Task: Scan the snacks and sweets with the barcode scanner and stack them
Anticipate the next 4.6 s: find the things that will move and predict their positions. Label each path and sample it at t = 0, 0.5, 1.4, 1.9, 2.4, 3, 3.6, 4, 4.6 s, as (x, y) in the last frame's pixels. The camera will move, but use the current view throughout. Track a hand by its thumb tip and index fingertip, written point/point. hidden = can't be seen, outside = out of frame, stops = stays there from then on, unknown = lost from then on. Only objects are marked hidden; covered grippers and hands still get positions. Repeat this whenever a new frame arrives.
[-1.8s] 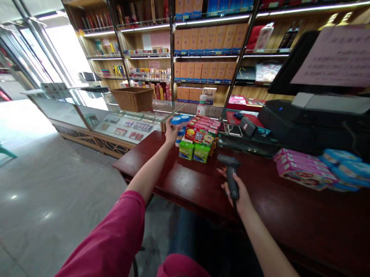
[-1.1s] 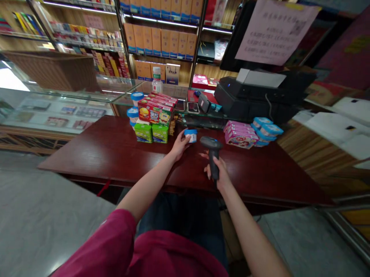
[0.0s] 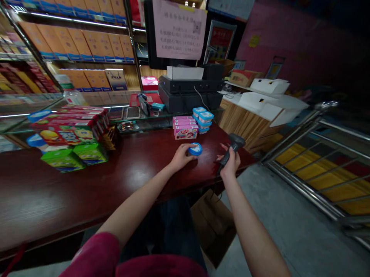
dark gray barcode scanner: (231, 148) (229, 147) (140, 152) (93, 172) (93, 171) (121, 166) (163, 161) (171, 156) (236, 144)
blue-lidded snack cup: (195, 150) (211, 133) stops
blue-lidded snack cup: (38, 142) (38, 142) (38, 142) (38, 142) (40, 145) (84, 163) (142, 144) (145, 145) (207, 126)
left hand: (195, 157)/(196, 146) (212, 137)/(217, 135) (72, 159)/(62, 149) (47, 149)/(18, 146) (56, 148)/(41, 144) (82, 168)/(95, 159) (143, 148)/(144, 146) (145, 148)/(143, 141) (209, 132)/(205, 122)
right hand: (229, 147)/(228, 146) (227, 147)/(226, 148) (142, 153)/(137, 152) (92, 172)/(89, 173) (93, 173)/(90, 173) (121, 171)/(119, 168) (163, 164)/(158, 161) (171, 160)/(168, 157) (226, 144)/(232, 142)

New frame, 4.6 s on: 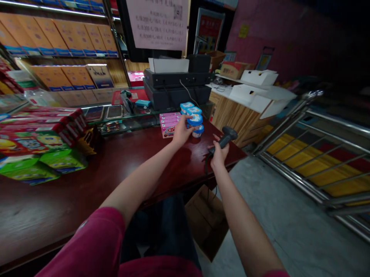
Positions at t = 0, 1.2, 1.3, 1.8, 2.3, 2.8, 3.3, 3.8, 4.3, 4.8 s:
dark gray barcode scanner: (224, 140) (203, 141) (177, 144) (36, 193) (22, 205) (53, 187) (144, 156) (145, 158) (145, 158) (183, 147)
blue-lidded snack cup: (4, 170) (4, 170) (4, 170) (4, 170) (5, 171) outside (118, 142) (130, 143) (132, 143) (142, 146)
left hand: (196, 128)/(192, 119) (165, 141)/(167, 132) (142, 146)/(145, 138) outside (29, 168)/(7, 158) outside (115, 141)/(120, 143) (130, 141)/(131, 140) (130, 142)/(131, 138) (144, 147)/(137, 140)
right hand: (214, 141)/(221, 137) (192, 147)/(198, 141) (167, 152)/(174, 146) (25, 215)/(40, 202) (11, 228)/(27, 213) (43, 208)/(56, 193) (136, 170)/(141, 161) (137, 170)/(144, 164) (138, 170)/(144, 164) (174, 152)/(179, 149)

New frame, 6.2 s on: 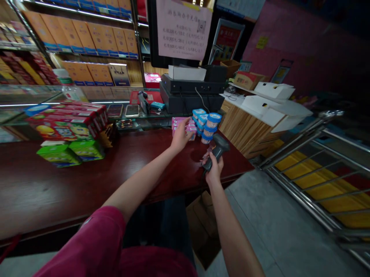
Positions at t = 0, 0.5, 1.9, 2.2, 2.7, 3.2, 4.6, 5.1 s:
dark gray barcode scanner: (216, 150) (130, 156) (94, 163) (109, 162) (159, 155) (153, 159) (234, 155) (203, 149)
blue-lidded snack cup: (36, 111) (36, 111) outside (46, 144) (139, 141) (140, 143) (212, 146) (215, 146)
left hand: (193, 132)/(191, 118) (65, 136)/(57, 130) outside (23, 146)/(54, 141) (133, 139)/(137, 140) (136, 141)/(139, 140) (213, 151)/(209, 142) (183, 147)/(180, 137)
right hand: (208, 152)/(211, 150) (129, 160)/(127, 157) (92, 166)/(91, 166) (105, 168)/(107, 163) (155, 164)/(155, 157) (149, 167)/(150, 160) (226, 155)/(228, 154) (196, 153)/(199, 150)

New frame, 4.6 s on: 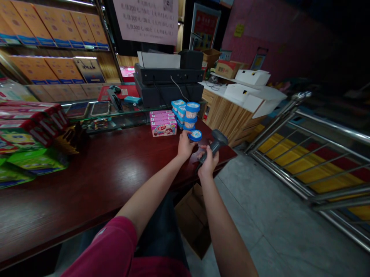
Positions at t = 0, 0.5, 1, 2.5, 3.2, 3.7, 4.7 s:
dark gray barcode scanner: (214, 145) (181, 142) (58, 161) (69, 164) (119, 146) (120, 145) (215, 144)
blue-lidded snack cup: outside outside outside outside (97, 142) (106, 133) (166, 128)
left hand: (196, 143)/(191, 134) (162, 143)/(157, 133) outside outside (94, 143)/(98, 142) (102, 135)/(105, 131) (167, 134)/(161, 123)
right hand: (207, 145)/(209, 144) (173, 148)/(178, 144) (54, 168)/(55, 164) (59, 168)/(64, 163) (112, 157)/(119, 149) (111, 157)/(117, 148) (201, 143)/(210, 140)

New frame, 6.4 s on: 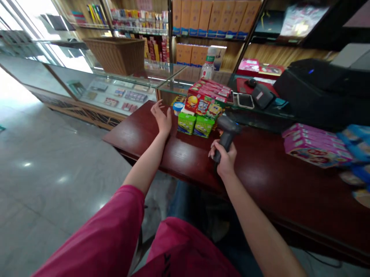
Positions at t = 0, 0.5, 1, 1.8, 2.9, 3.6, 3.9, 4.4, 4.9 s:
dark gray barcode scanner: (226, 134) (219, 136) (221, 146) (295, 165) (283, 138) (276, 139) (278, 140) stops
blue-lidded snack cup: (179, 109) (178, 108) (162, 119) (253, 135) (240, 124) (248, 123) stops
left hand: (169, 110)/(161, 102) (180, 111)/(175, 103) (155, 116)/(162, 113) (249, 128)/(259, 131) (237, 117)/(235, 116) (244, 119)/(245, 121) (240, 116)/(243, 117) stops
right hand: (214, 143)/(220, 137) (208, 144)/(213, 141) (213, 155)/(215, 150) (283, 171)/(282, 161) (270, 144)/(274, 139) (266, 146)/(267, 141) (268, 147)/(268, 142) stops

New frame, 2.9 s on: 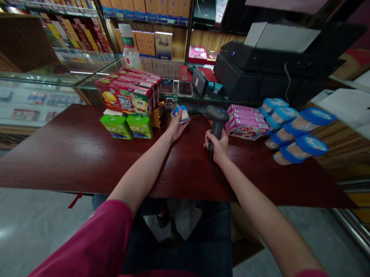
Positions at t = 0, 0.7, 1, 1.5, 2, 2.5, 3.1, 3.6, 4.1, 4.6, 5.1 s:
dark gray barcode scanner: (216, 123) (210, 126) (212, 127) (213, 126) (214, 126) (209, 128) (207, 129) (318, 158) (360, 181) (355, 179) (248, 134)
blue-lidded snack cup: (182, 115) (188, 113) (187, 114) (185, 113) (184, 112) (184, 114) (185, 114) (227, 124) outside (351, 138) (356, 144)
left hand: (179, 108)/(178, 106) (185, 109)/(187, 111) (180, 106)/(185, 106) (179, 107)/(186, 107) (180, 107)/(187, 108) (175, 107)/(187, 109) (178, 107)/(187, 110) (224, 127)/(219, 112) (350, 143)/(363, 126) (339, 146)/(343, 124) (202, 103)/(195, 78)
right hand: (206, 132)/(211, 125) (202, 135)/(205, 129) (204, 135)/(206, 129) (205, 134)/(208, 131) (206, 135)/(208, 129) (202, 137)/(202, 130) (200, 139)/(202, 132) (284, 156)/(292, 159) (325, 171)/(331, 167) (311, 165)/(323, 163) (226, 141)/(235, 142)

